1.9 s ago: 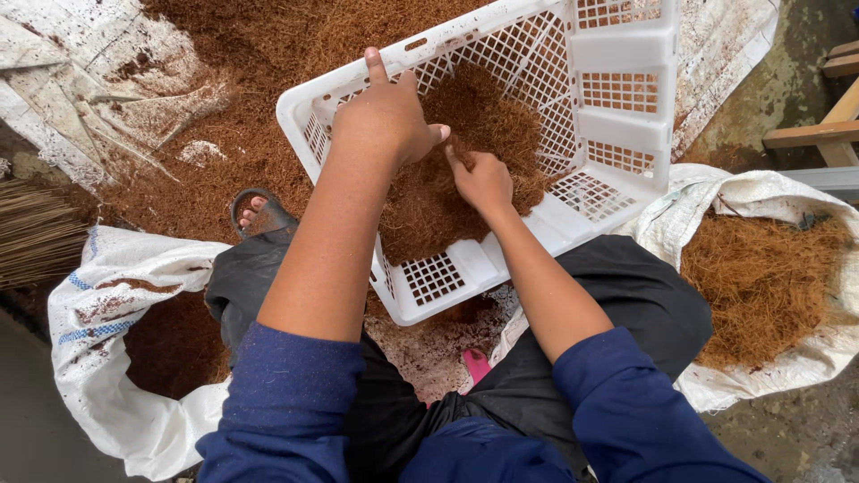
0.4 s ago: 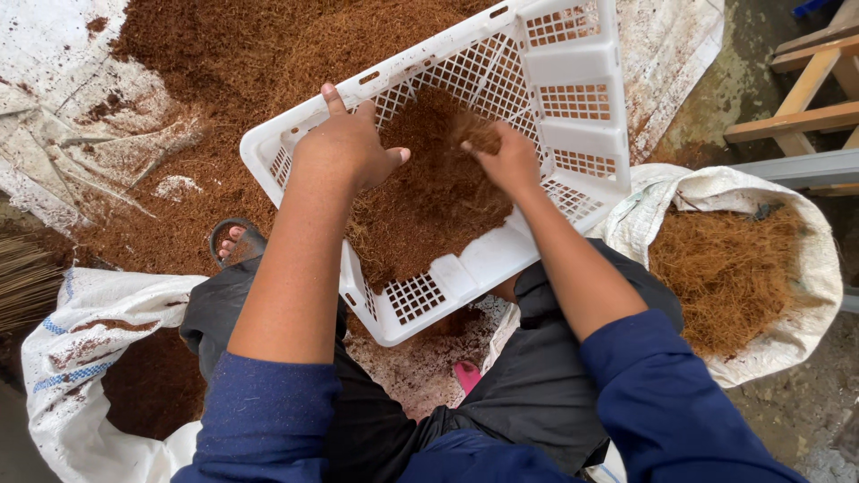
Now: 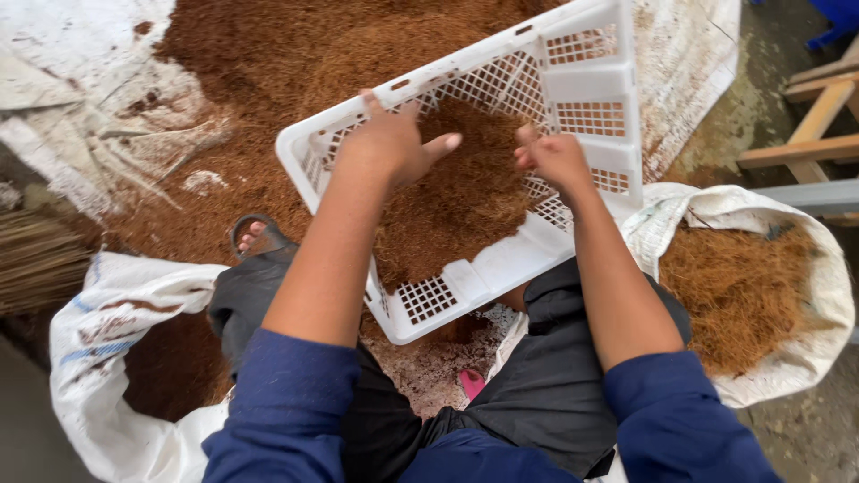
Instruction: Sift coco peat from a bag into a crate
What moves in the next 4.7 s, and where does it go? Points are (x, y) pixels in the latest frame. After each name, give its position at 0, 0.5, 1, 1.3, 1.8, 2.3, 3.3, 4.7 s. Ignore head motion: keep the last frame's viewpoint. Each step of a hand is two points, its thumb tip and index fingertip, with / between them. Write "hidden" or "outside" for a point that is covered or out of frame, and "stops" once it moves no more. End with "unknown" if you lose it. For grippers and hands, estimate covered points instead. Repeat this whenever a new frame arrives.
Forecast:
white sack with blue stripe: (141, 362) (141, 362) (183, 375) (194, 369) (175, 372) (165, 378) (153, 358) (153, 358)
clump of fibrous coco peat: hidden hidden hidden hidden hidden hidden (270, 388) (542, 137)
left hand: (455, 143)/(413, 108) (387, 142)/(405, 116) (275, 412)/(265, 406) (252, 382)/(253, 387) (213, 385)/(199, 382) (185, 406)/(193, 405) (228, 369)/(239, 379) (549, 79)/(543, 77)
right hand: (523, 138)/(524, 170) (511, 108)/(517, 144) (179, 419)/(193, 400) (286, 391)/(305, 380) (219, 343)/(234, 328) (233, 377)/(250, 349) (211, 381)/(260, 353) (528, 100)/(535, 66)

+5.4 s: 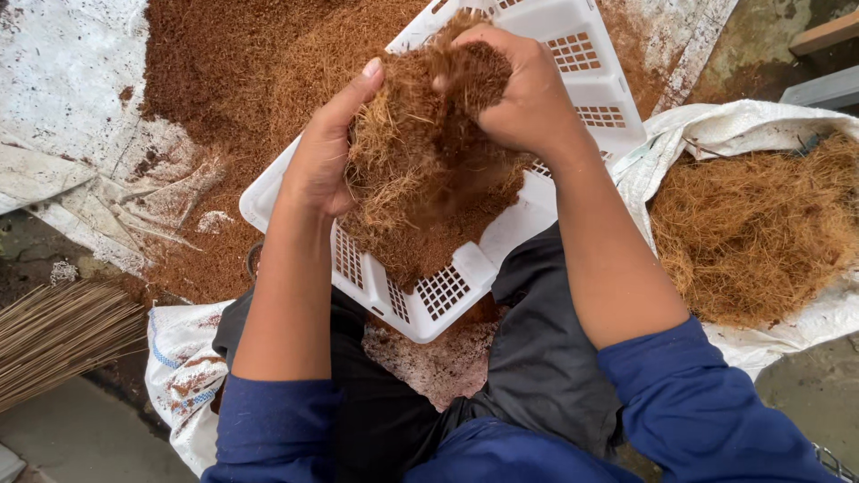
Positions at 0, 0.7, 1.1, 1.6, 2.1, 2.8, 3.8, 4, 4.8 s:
white plastic crate: (450, 168) (450, 168) (450, 168) (450, 168) (450, 168) (450, 168) (433, 142) (432, 146) (440, 147)
clump of fibrous coco peat: (423, 134) (416, 152) (406, 151) (415, 149) (422, 162) (420, 168) (395, 173) (399, 170) (380, 166)
left hand: (383, 80)/(377, 79) (384, 83)/(349, 146) (432, 119)/(400, 126) (422, 105)/(417, 108) (395, 79)/(426, 130) (394, 138)/(357, 145) (290, 93)/(273, 86) (326, 141)/(303, 130) (338, 164)/(306, 165)
right hand: (475, 104)/(451, 66) (463, 123)/(466, 82) (448, 166)/(442, 82) (413, 181)/(417, 93) (417, 166)/(397, 99) (475, 115)/(460, 91) (428, 171)/(420, 165) (436, 113)/(476, 116) (345, 195)/(371, 131)

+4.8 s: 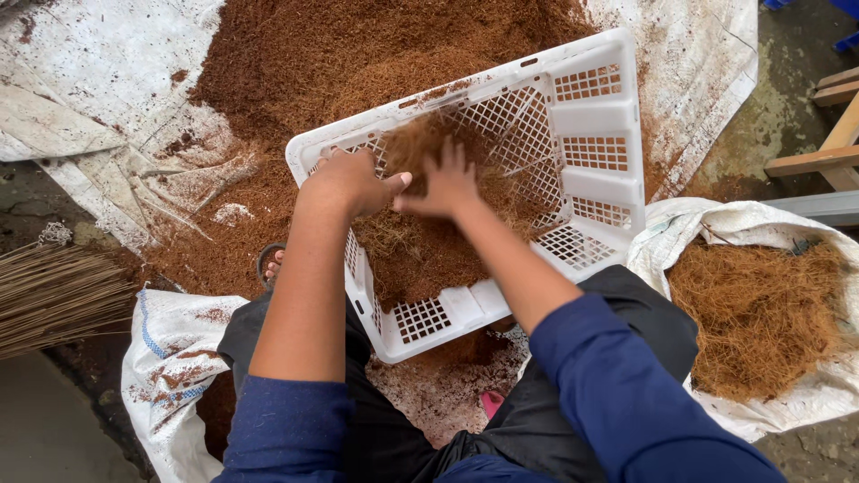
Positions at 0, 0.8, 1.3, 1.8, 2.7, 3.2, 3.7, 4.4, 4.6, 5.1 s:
white plastic crate: (476, 190) (471, 200) (474, 196) (474, 196) (470, 198) (501, 157) (519, 133) (510, 129) (496, 131) (500, 133)
clump of fibrous coco peat: (436, 195) (455, 197) (470, 205) (469, 207) (475, 223) (503, 212) (520, 143) (522, 99) (519, 105) (539, 88)
left hand: (410, 184)/(372, 179) (386, 184)/(350, 177) (394, 181)/(354, 175) (393, 182)/(353, 177) (348, 293)/(344, 291) (313, 165)/(304, 165) (311, 133)/(297, 139) (275, 91)/(304, 101) (279, 93)/(295, 121) (268, 92)/(299, 98)
right hand: (393, 214)/(425, 163) (494, 167)/(535, 168) (474, 234)/(469, 214) (422, 275)/(419, 223) (614, 209)/(625, 205) (690, 175)/(671, 184) (717, 176)/(700, 184) (730, 133)/(710, 163) (709, 134)/(690, 166) (741, 139)/(705, 158)

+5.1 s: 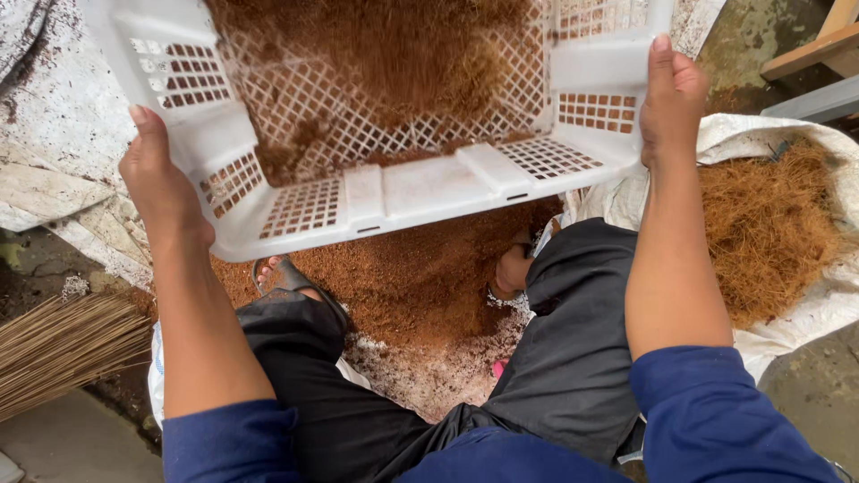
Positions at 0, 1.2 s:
clump of fibrous coco peat: (396, 47) (419, 6)
left hand: (149, 113)/(198, 112) (189, 127)/(219, 144)
right hand: (656, 48)/(631, 77) (627, 67)/(611, 88)

